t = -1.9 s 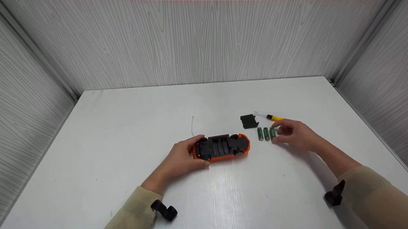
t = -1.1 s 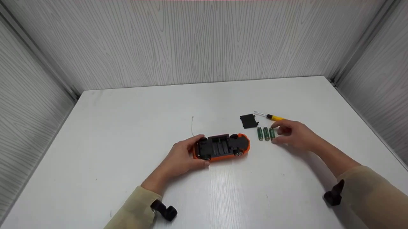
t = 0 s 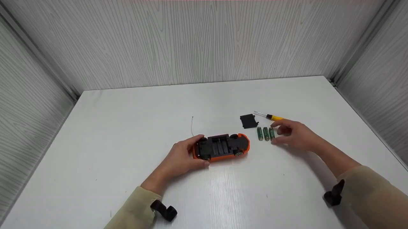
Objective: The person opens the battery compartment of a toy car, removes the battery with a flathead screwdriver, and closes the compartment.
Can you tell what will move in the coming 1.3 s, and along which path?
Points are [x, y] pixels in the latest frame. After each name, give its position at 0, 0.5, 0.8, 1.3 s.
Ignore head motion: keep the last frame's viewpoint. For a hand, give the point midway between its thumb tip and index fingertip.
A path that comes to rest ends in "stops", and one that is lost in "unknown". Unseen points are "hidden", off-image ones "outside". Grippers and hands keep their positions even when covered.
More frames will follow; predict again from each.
right hand: [268, 132] [270, 124] [264, 115] [253, 114]

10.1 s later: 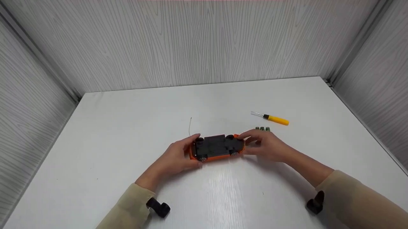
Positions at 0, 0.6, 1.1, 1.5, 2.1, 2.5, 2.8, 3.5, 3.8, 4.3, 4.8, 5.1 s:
orange toy car: [217, 148] [216, 144] [216, 141] [217, 140] [218, 139] [219, 137] [218, 134] [216, 124] [215, 123] [215, 123] [215, 125] [214, 127]
black battery cover: [216, 146] [215, 141] [215, 137] [215, 134] [217, 133] hidden hidden hidden hidden hidden hidden hidden
left hand: [199, 146] [197, 142] [196, 138] [196, 136] [197, 137] [196, 135] [196, 132] [193, 122] [190, 117] [189, 116] [190, 123] [191, 125]
right hand: [237, 143] [236, 140] [238, 136] [240, 133] [242, 132] [242, 131] [242, 131] [240, 121] [239, 118] [237, 116] [234, 121] [233, 123]

